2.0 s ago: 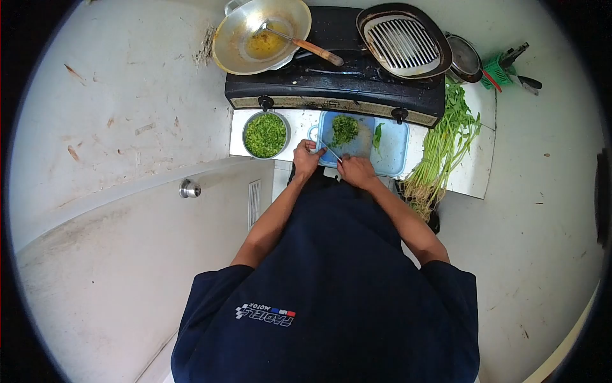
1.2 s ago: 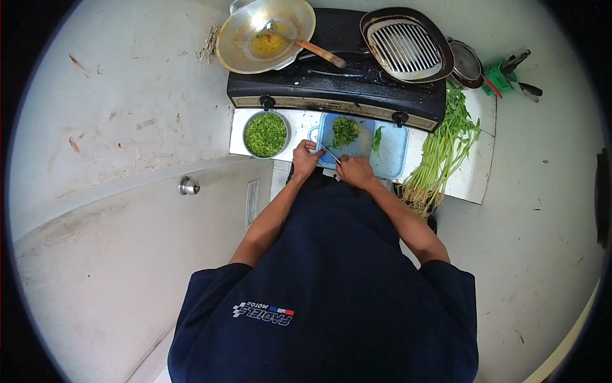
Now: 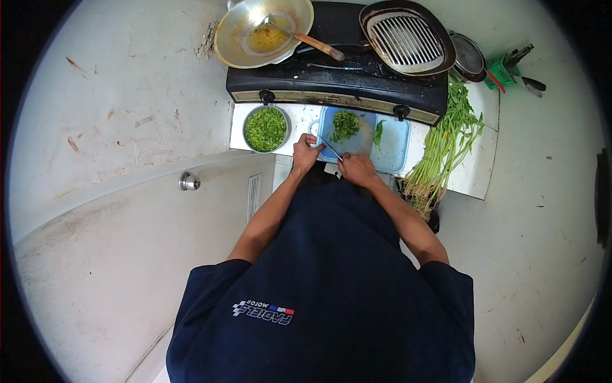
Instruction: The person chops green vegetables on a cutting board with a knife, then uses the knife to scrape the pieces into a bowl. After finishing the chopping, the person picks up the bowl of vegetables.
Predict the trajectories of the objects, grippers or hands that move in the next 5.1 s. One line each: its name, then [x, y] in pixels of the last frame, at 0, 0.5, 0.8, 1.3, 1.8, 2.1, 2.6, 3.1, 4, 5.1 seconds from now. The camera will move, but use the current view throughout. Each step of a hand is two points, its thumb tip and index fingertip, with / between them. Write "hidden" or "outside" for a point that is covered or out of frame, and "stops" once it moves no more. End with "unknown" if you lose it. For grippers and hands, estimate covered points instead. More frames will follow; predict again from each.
small red-handled knife: [336, 153] [337, 153] [336, 156] [345, 141] [343, 144] [347, 143] [346, 149] [352, 139] [342, 145] [344, 139]
left hand: [324, 146]/[315, 140] [324, 146]/[314, 140] [323, 147]/[315, 140] [319, 143]/[315, 132] [338, 148]/[344, 129] [332, 146]/[332, 122] [310, 149]/[307, 133] [321, 138]/[324, 120] [314, 123]/[324, 108] [324, 134]/[335, 127]
right hand: [339, 162]/[348, 162] [339, 160]/[348, 161] [338, 164]/[348, 163] [349, 153]/[358, 154] [352, 158]/[360, 153] [351, 157]/[361, 155] [353, 159]/[363, 159] [355, 148]/[363, 151] [349, 158]/[356, 159] [348, 148]/[356, 148]

